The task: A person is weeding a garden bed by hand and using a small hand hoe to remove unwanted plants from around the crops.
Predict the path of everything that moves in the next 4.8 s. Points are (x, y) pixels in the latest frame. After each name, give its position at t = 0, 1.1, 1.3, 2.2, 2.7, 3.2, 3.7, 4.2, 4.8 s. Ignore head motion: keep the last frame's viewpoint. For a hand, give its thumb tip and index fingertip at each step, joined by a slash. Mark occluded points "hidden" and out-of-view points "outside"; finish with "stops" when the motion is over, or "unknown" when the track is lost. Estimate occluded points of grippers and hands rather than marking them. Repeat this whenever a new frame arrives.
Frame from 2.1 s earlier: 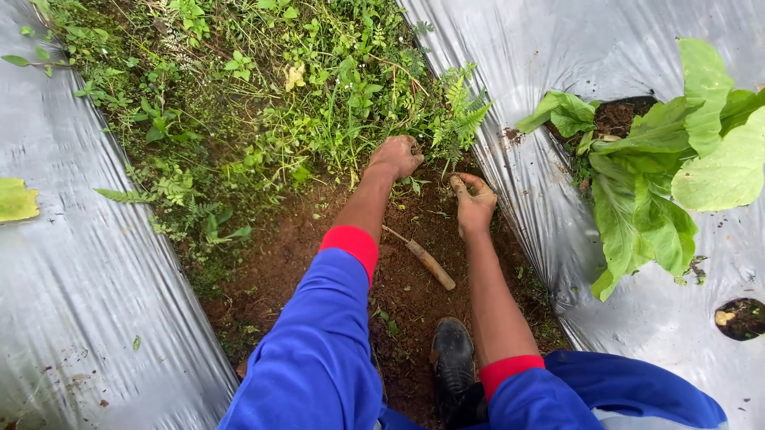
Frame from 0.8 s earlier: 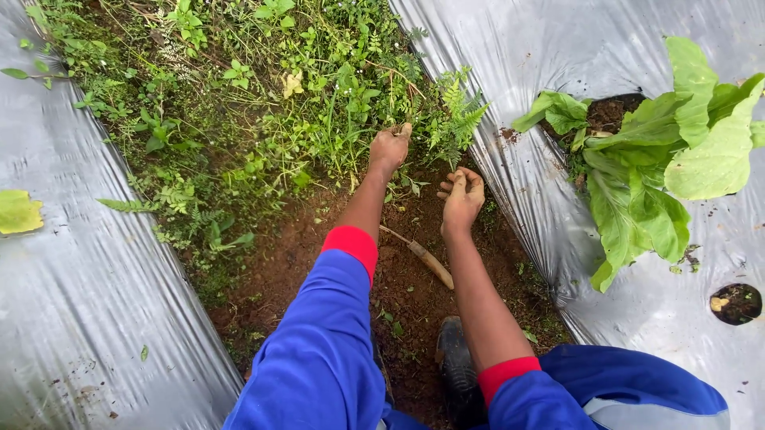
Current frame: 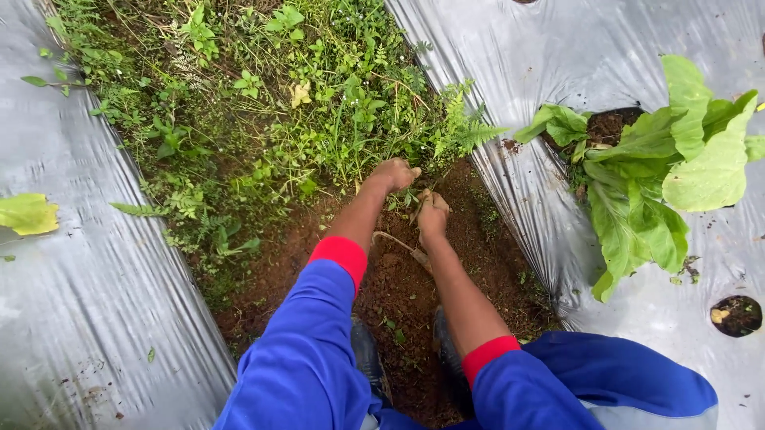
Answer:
left hand: (419, 169)/(408, 175) (390, 166)/(378, 169) (387, 162)/(375, 169) (386, 160)/(375, 164) (385, 159)/(374, 165) (385, 159)/(370, 159) (385, 160)/(369, 159) (384, 164)/(370, 163) (389, 164)/(375, 166)
right hand: (429, 187)/(418, 195) (414, 160)/(433, 167) (404, 198)/(401, 200) (450, 153)/(437, 162) (416, 187)/(418, 191) (426, 162)/(434, 171) (446, 151)/(446, 154) (440, 144)/(431, 145) (434, 137)/(433, 151)

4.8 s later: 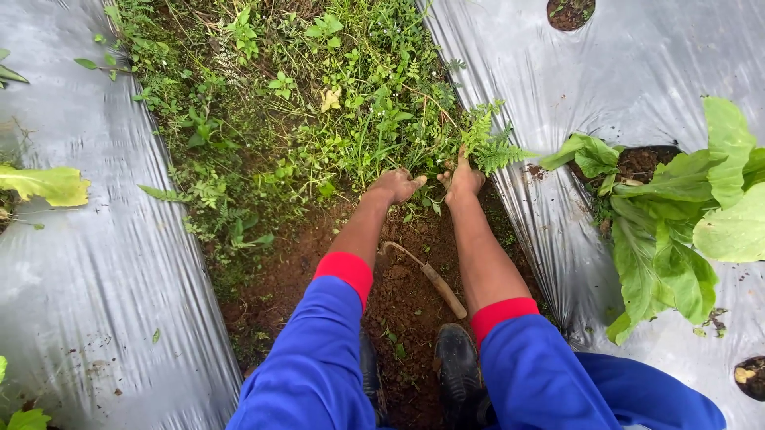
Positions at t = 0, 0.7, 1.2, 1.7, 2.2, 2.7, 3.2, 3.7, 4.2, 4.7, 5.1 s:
bunch of weeds with fern fronds: (488, 143) (488, 143) (488, 143) (488, 143) (488, 143) (488, 143) (481, 170) (486, 138) (486, 164) (485, 148) (475, 168)
left hand: (421, 178)/(406, 178) (419, 182)/(405, 180) (421, 180)/(408, 180) (431, 139)/(418, 158) (430, 162)/(417, 177) (423, 181)/(400, 195) (401, 158)/(389, 147) (409, 174)/(402, 174) (418, 157)/(403, 159) (422, 171)/(404, 166) (421, 182)/(407, 176)
right hand: (467, 156)/(465, 169) (473, 158)/(464, 170) (436, 214)/(442, 225) (471, 148)/(466, 152) (420, 186)/(421, 174) (497, 156)/(471, 164) (476, 166)/(477, 175) (491, 163)/(469, 165) (470, 175)/(470, 181) (488, 172)/(465, 182) (474, 170)/(479, 177)

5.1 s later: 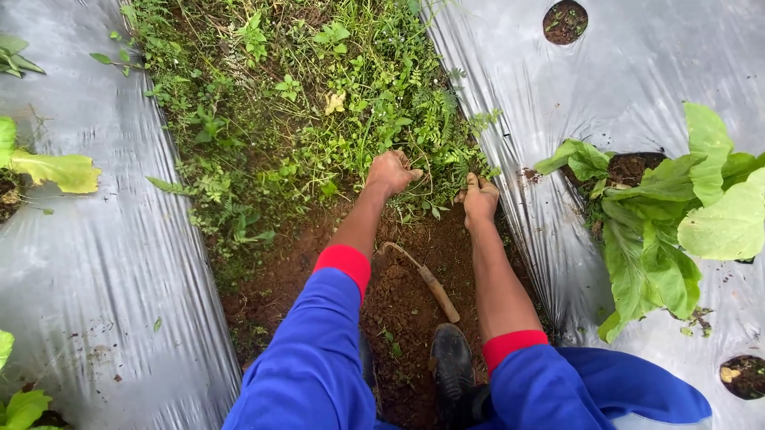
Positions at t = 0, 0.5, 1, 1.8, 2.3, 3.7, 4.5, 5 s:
bunch of weeds with fern fronds: (473, 171) (405, 216) (370, 186) (338, 200) (338, 201) (364, 208) (354, 208) (365, 216)
left hand: (422, 181)/(408, 176) (437, 195)/(418, 191) (412, 186)/(396, 171) (380, 199)/(377, 202) (381, 197)/(378, 202) (418, 180)/(401, 187) (399, 176)/(392, 184) (415, 186)/(396, 189)
right hand: (473, 173)/(477, 180) (419, 213)/(415, 216) (470, 155)/(457, 171) (473, 156)/(460, 158) (477, 157)/(461, 165) (422, 197)/(418, 202) (471, 155)/(465, 158) (426, 209)/(417, 213)

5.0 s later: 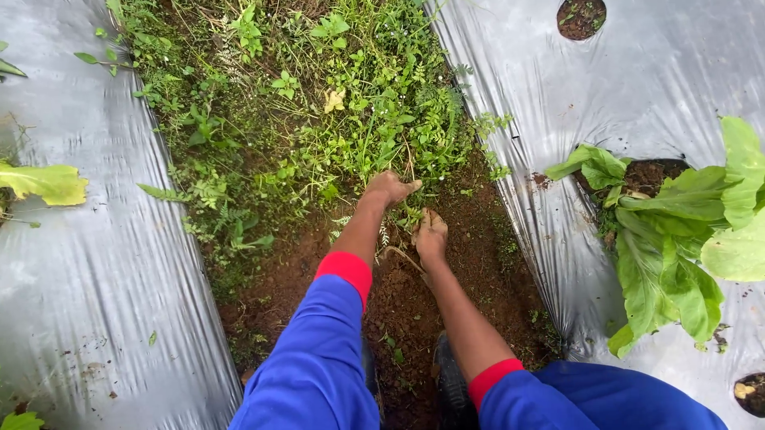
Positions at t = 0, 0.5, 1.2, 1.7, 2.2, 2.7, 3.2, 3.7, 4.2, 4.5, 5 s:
bunch of weeds with fern fronds: (365, 217) (348, 213) (350, 210) (361, 218) (356, 212) (368, 207) (347, 208) stops
left hand: (416, 186)/(396, 188) (398, 183)/(390, 191) (403, 179)/(395, 190) (420, 178)/(401, 191) (399, 171)/(392, 177) (406, 167)/(394, 183) (395, 171)/(388, 185) (402, 172)/(394, 189) stops
right hand: (427, 207)/(419, 212) (481, 142)/(461, 151) (474, 135)/(459, 146) (458, 170)/(441, 178) (447, 175)/(429, 183) (458, 163)/(446, 167) (470, 173)/(461, 182) (462, 189)/(447, 194) (470, 166)/(481, 182) (475, 176)/(475, 186) (417, 189)/(415, 190)

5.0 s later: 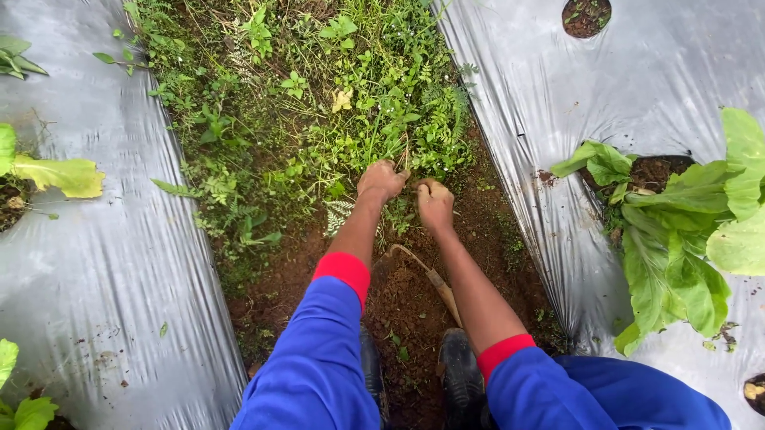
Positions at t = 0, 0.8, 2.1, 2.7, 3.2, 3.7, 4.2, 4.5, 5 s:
left hand: (409, 173)/(393, 174) (401, 176)/(391, 184) (403, 179)/(393, 178) (401, 182)/(392, 182) (396, 184)/(388, 185) (401, 176)/(393, 188) (401, 181)/(388, 188) (402, 180)/(389, 187) (391, 183)/(385, 194)
right hand: (422, 187)/(420, 187) (439, 197)/(439, 196) (457, 175)/(457, 174) (452, 181)/(450, 185) (454, 169)/(450, 167) (425, 201)/(424, 199) (430, 177)/(449, 163) (424, 197)/(424, 196) (410, 207)/(422, 189)

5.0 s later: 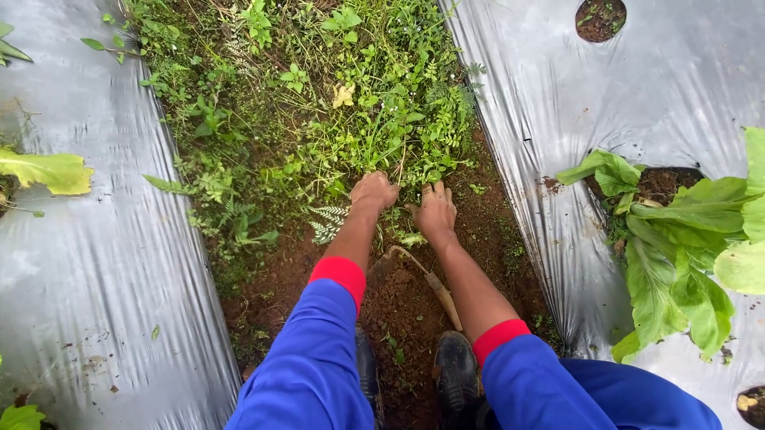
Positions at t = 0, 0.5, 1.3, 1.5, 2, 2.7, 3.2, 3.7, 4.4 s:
small hand hoe with wooden handle: (430, 278) (415, 261) (410, 266) (450, 233) (473, 207) (458, 242) (463, 203) (456, 241) (454, 261)
bunch of weeds with fern fronds: (342, 217) (342, 202) (342, 163) (334, 131) (364, 211) (386, 180) (372, 213) stops
left hand: (392, 181)/(385, 192) (402, 186)/(386, 182) (417, 160)/(401, 163) (395, 102)/(386, 112) (414, 263)/(422, 223) (428, 231)/(408, 232) (405, 277)/(421, 244) (418, 265)/(425, 220) (416, 266)/(427, 223)
right hand: (411, 206)/(424, 187) (408, 233)/(406, 225) (412, 286)/(419, 276) (439, 257)/(447, 257) (459, 208)/(459, 221) (436, 248)/(438, 259) (449, 204)/(447, 218) (441, 248)/(438, 260) (436, 259)/(432, 269)

